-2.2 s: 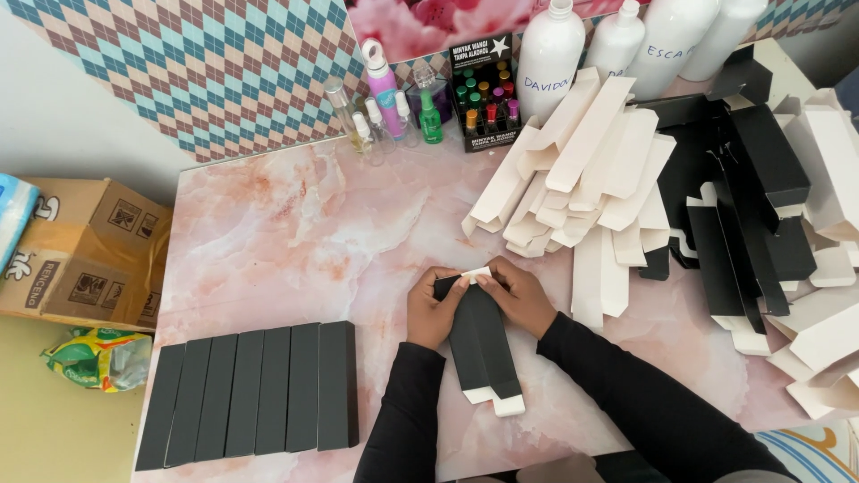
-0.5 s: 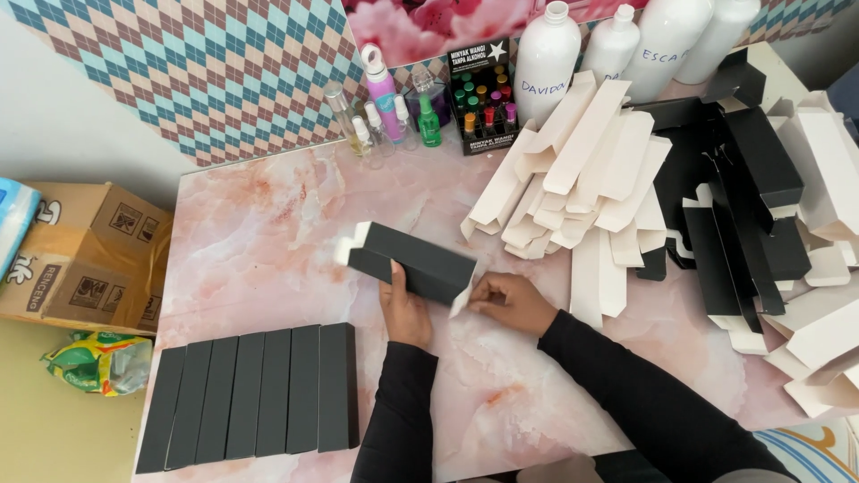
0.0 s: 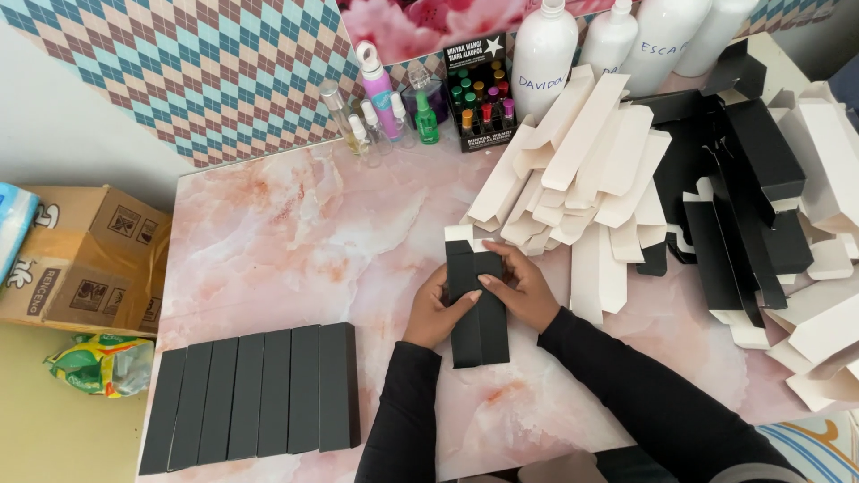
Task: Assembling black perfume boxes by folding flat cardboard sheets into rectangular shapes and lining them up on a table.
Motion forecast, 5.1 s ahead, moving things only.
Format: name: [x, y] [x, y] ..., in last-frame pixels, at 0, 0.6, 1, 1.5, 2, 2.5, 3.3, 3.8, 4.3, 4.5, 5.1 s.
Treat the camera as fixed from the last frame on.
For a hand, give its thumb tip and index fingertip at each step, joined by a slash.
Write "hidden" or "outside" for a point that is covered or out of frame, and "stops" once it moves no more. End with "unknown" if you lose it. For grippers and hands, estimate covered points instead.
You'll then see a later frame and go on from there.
black cardboard perfume box: [476, 303] [484, 333] [487, 333] [490, 335] [491, 339] [490, 328] [488, 327] [464, 295] [470, 290] [475, 287] [462, 268]
left hand: [479, 291]/[470, 253] [472, 286]/[454, 251] [474, 287]/[466, 284] [469, 287]/[457, 261] [474, 277]/[474, 285] [480, 285]/[480, 284] [482, 295]/[461, 260] [436, 265]/[424, 254] [477, 291]/[458, 258] [473, 288]/[461, 256] [468, 281]/[461, 265]
right hand: [481, 277]/[484, 240] [485, 270]/[483, 279] [486, 269]/[484, 276] [482, 273]/[481, 276] [479, 279]/[478, 284] [488, 265]/[488, 274] [486, 266]/[486, 273] [483, 284]/[479, 270] [481, 282]/[497, 265] [482, 278]/[506, 262] [480, 281]/[487, 282]

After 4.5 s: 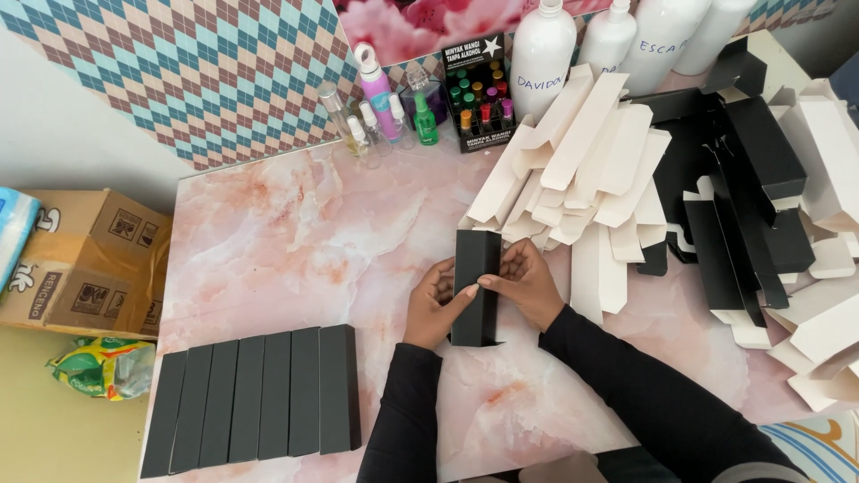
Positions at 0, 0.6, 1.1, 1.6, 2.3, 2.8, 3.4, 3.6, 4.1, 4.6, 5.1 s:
black cardboard perfume box: [475, 287] [462, 268] [448, 273] [454, 292] [469, 322] [477, 300] [461, 265] [467, 255] [440, 245] [471, 249] [476, 254]
left hand: [473, 288]/[461, 257] [468, 282]/[460, 265] [455, 274]/[450, 268] [444, 268]/[442, 261] [463, 273]/[458, 275] [483, 289]/[477, 282] [475, 284]/[466, 277] [477, 289]/[471, 279] [435, 270]/[403, 242] [446, 274]/[461, 253] [456, 278]/[455, 252]
right hand: [482, 278]/[506, 262] [480, 281]/[487, 283] [468, 302]/[486, 301] [472, 300]/[489, 306] [483, 280]/[485, 291] [503, 259]/[503, 271] [486, 273]/[493, 282] [491, 266]/[495, 274] [492, 269]/[482, 252] [483, 286]/[472, 256] [485, 290]/[484, 255]

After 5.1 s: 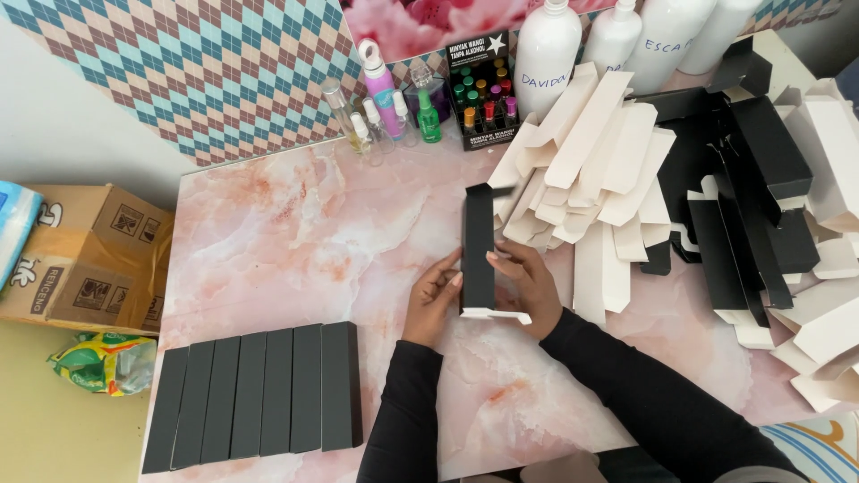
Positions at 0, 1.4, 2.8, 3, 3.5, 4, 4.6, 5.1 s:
black cardboard perfume box: [479, 251] [481, 289] [490, 303] [490, 304] [470, 293] [482, 266] [470, 296] [485, 310]
left hand: [459, 275]/[458, 249] [494, 306]/[454, 272] [488, 334]/[474, 304] [488, 335]/[488, 314] [450, 304]/[443, 295] [423, 267]/[424, 264] [473, 320]/[437, 280] [483, 338]/[486, 310]
right hand: [488, 287]/[487, 252] [508, 307]/[505, 265] [507, 318]/[499, 313] [505, 319]/[497, 315] [479, 321]/[481, 295] [493, 307]/[485, 284] [470, 325]/[466, 279] [502, 335]/[491, 299]

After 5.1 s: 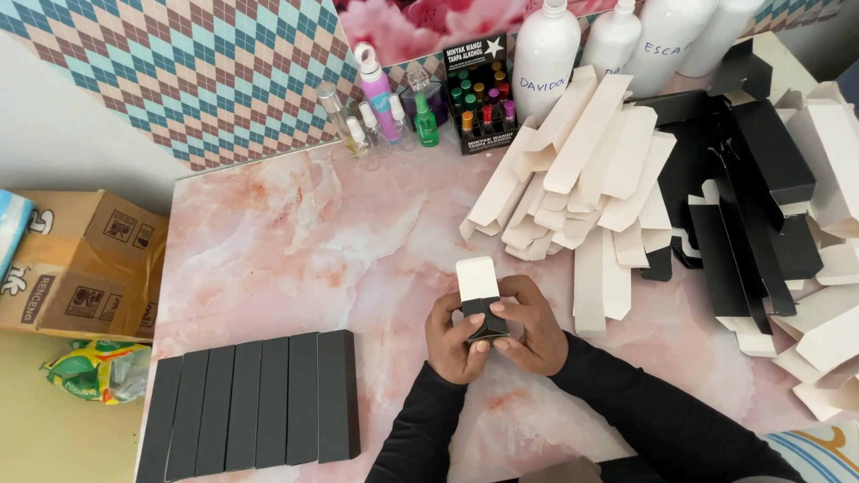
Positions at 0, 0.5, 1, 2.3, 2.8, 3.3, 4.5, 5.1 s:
black cardboard perfume box: [483, 317] [479, 318] [489, 325] [482, 298] [488, 333] [484, 330] [484, 342] [477, 331]
left hand: [481, 345]/[484, 317] [478, 340]/[480, 318] [486, 353]/[475, 334] [456, 287]/[445, 255] [476, 297]/[475, 269] [456, 285]/[461, 266] [470, 288]/[484, 275] [458, 281]/[468, 264]
right hand: [500, 342]/[489, 305] [489, 339]/[490, 317] [518, 338]/[508, 330] [491, 296]/[507, 237] [490, 297]/[499, 280] [485, 304]/[489, 260] [502, 272]/[528, 229] [499, 283]/[520, 234]

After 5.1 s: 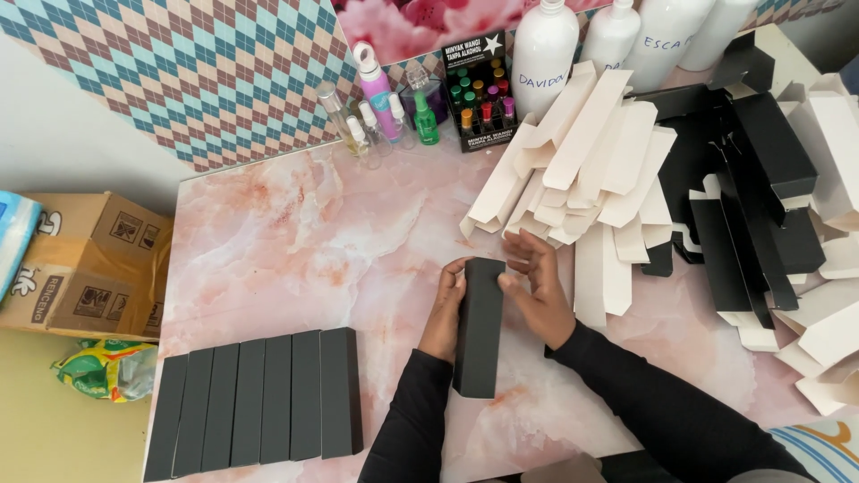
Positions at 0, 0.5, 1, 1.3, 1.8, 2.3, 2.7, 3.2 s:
black cardboard perfume box: [479, 327] [469, 316] [503, 316] [507, 303] [507, 296] [423, 373] [363, 387] [344, 382]
left hand: [460, 278]/[470, 262] [441, 270]/[474, 261] [484, 290]/[487, 257] [475, 300]/[494, 261] [510, 367]/[490, 290] [436, 440]/[422, 412] [389, 448]/[373, 433] [367, 438]/[362, 428]
right hand: [501, 279]/[521, 231] [485, 305]/[498, 247] [521, 251]/[506, 246] [523, 252]/[524, 241] [529, 246]/[527, 236] [433, 335]/[431, 309] [370, 349]/[363, 321] [346, 345]/[339, 324]

